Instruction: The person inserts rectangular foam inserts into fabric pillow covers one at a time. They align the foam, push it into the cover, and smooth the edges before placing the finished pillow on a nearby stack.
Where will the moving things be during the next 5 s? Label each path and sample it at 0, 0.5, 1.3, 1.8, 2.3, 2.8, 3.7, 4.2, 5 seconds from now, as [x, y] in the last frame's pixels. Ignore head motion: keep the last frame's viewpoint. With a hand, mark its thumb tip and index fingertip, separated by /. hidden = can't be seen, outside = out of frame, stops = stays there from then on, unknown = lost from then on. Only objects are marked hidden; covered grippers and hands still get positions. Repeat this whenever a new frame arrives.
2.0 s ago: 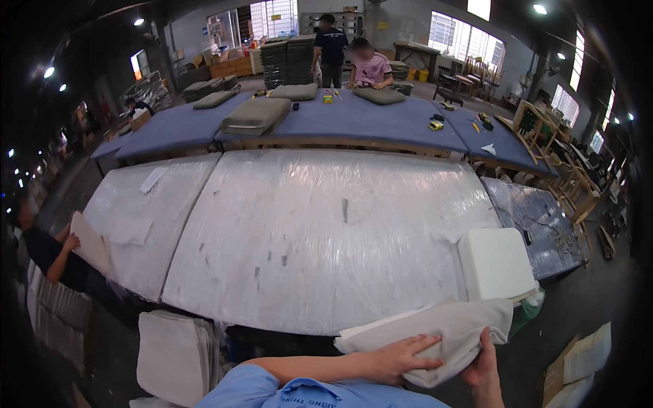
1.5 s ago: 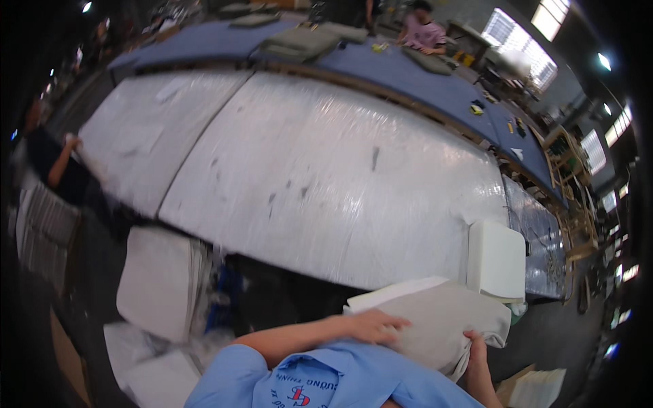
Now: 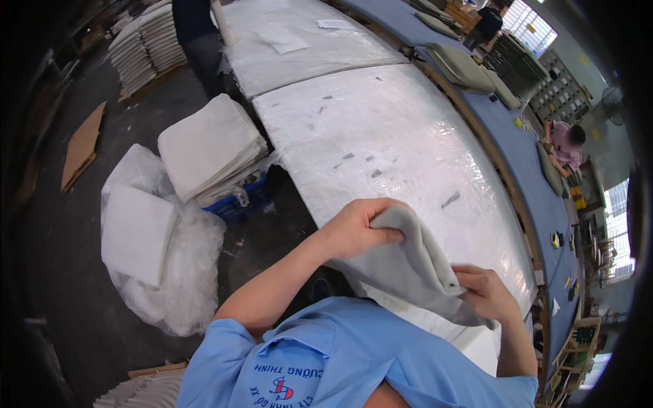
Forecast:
beige pillow cover with foam insert: [408, 265] [345, 266] [370, 275] [363, 277] [371, 269] [370, 272] [376, 264] [377, 258] [394, 291]
left hand: [402, 239]/[408, 219] [387, 342]/[394, 333] [316, 254]/[324, 232] [327, 247]/[342, 244] [321, 254]/[328, 247] [312, 268]/[331, 267] [300, 255]/[312, 263] [303, 262]/[315, 270] [319, 269]/[336, 268]
right hand: [458, 296]/[449, 282] [386, 221]/[382, 225] [350, 243]/[347, 239] [349, 252]/[347, 249] [325, 242]/[334, 248] [316, 248]/[334, 254] [315, 238]/[327, 242] [313, 236]/[325, 241] [336, 237]/[349, 247]

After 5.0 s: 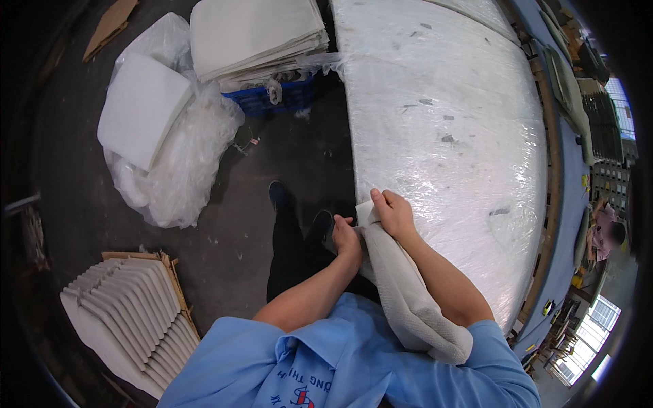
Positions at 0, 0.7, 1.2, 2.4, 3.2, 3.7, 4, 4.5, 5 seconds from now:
beige pillow cover with foam insert: [408, 293] [407, 287] [387, 286] [353, 290] [376, 299] [380, 288] [367, 333] [370, 348] [441, 362]
left hand: [333, 214]/[353, 220] [347, 199]/[354, 209] [337, 195]/[340, 205] [330, 196]/[335, 206] [395, 200]/[390, 225] [383, 228]/[384, 219] [361, 270]/[372, 237] [311, 339]/[336, 307] [296, 250]/[314, 233]
right hand: [372, 191]/[380, 207] [374, 189]/[383, 204] [365, 185]/[372, 199] [403, 253]/[400, 255] [418, 302]/[418, 305] [382, 383]/[384, 351] [371, 388]/[365, 362] [383, 381]/[391, 372] [434, 384]/[468, 367]

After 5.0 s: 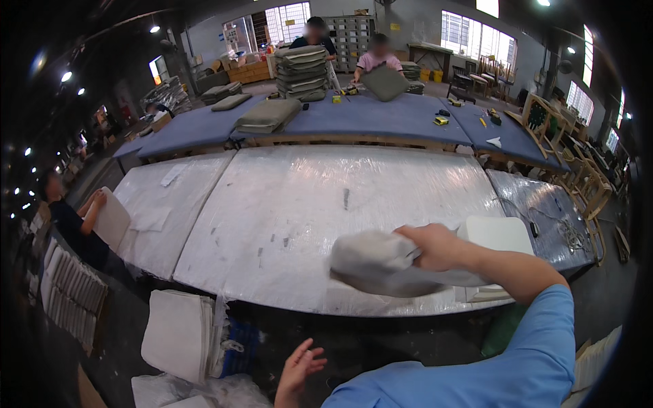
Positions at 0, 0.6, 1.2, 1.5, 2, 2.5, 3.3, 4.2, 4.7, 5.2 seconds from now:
beige pillow cover with foam insert: [388, 263] [377, 303] [387, 320] [388, 322] [383, 322] [379, 320] [388, 319] stops
left hand: [309, 352]/[309, 342] [338, 308]/[334, 306] [343, 299]/[336, 301] [347, 290]/[343, 292] [353, 285]/[347, 293] [347, 276]/[344, 286] [332, 289]/[328, 299] [326, 293]/[322, 302] [327, 285]/[323, 298] [335, 288]/[331, 303]
right hand: [414, 263]/[398, 237] [392, 287]/[385, 290] [375, 280]/[378, 278] [374, 281]/[377, 279] [363, 276]/[370, 278] [357, 274]/[364, 278] [382, 264]/[391, 269] [385, 263]/[392, 269] [379, 263]/[389, 268] [378, 263]/[388, 268]

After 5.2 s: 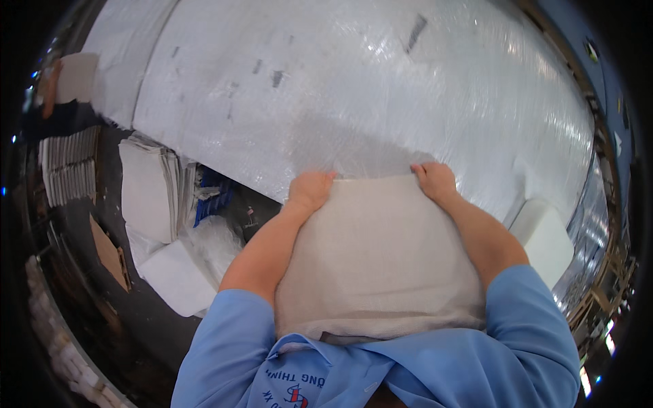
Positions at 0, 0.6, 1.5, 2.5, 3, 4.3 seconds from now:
beige pillow cover with foam insert: [375, 257] [364, 249] [387, 262] [391, 210] [362, 218] [355, 213]
left hand: [333, 173]/[322, 186] [317, 187]/[309, 191] [259, 281]/[283, 265] [222, 210]/[252, 177] [220, 247]/[241, 215] [331, 246]/[318, 234]
right hand: [412, 163]/[422, 173] [383, 171]/[397, 175] [506, 216]/[479, 216] [568, 198]/[530, 153] [535, 178]/[504, 154] [302, 208]/[296, 204]

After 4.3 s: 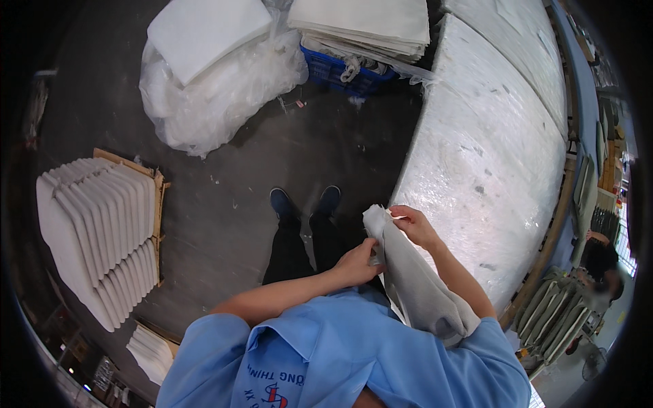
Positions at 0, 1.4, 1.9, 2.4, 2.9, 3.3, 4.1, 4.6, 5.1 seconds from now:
beige pillow cover with foam insert: [418, 280] [400, 287] [393, 302] [402, 314] [402, 318] [402, 317] [376, 318] [376, 314] [384, 306]
left hand: [384, 266]/[376, 243] [370, 237]/[370, 232] [359, 255]/[367, 257] [359, 263]/[359, 261] [369, 264]/[372, 259] [363, 250]/[365, 248] [354, 227]/[353, 233] [355, 224]/[354, 231] [364, 247]/[361, 253]
right hand: [392, 221]/[388, 209] [390, 208]/[387, 214] [387, 232]/[384, 237] [384, 237]/[381, 246] [401, 238]/[396, 249] [382, 238]/[392, 256] [381, 226]/[385, 238] [380, 223]/[386, 235] [386, 241]/[386, 245]

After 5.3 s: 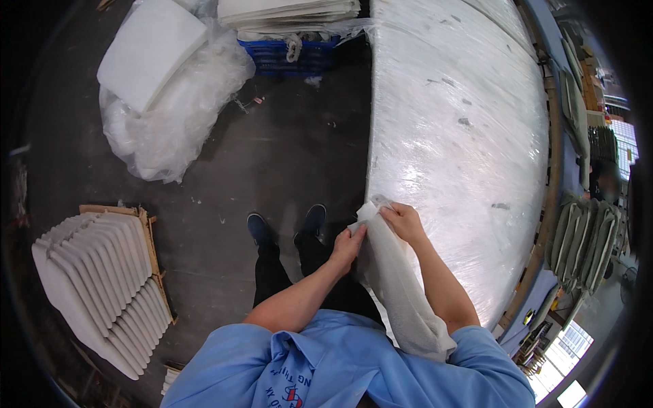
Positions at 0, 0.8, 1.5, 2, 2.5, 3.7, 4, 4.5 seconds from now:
beige pillow cover with foam insert: [401, 286] [377, 291] [386, 305] [428, 319] [434, 293] [421, 300] [413, 298] [413, 292]
left hand: [364, 223]/[366, 225] [353, 207]/[348, 212] [382, 240]/[379, 242] [359, 292]/[369, 271] [363, 309]/[384, 265] [389, 285]/[406, 262] [359, 270]/[361, 244] [361, 252]/[358, 240]
right hand: [382, 208]/[384, 214] [375, 194]/[379, 202] [419, 336]/[405, 334] [472, 337]/[492, 314] [449, 296]/[445, 255] [420, 273]/[414, 260] [403, 259]/[386, 238] [380, 233]/[378, 230]

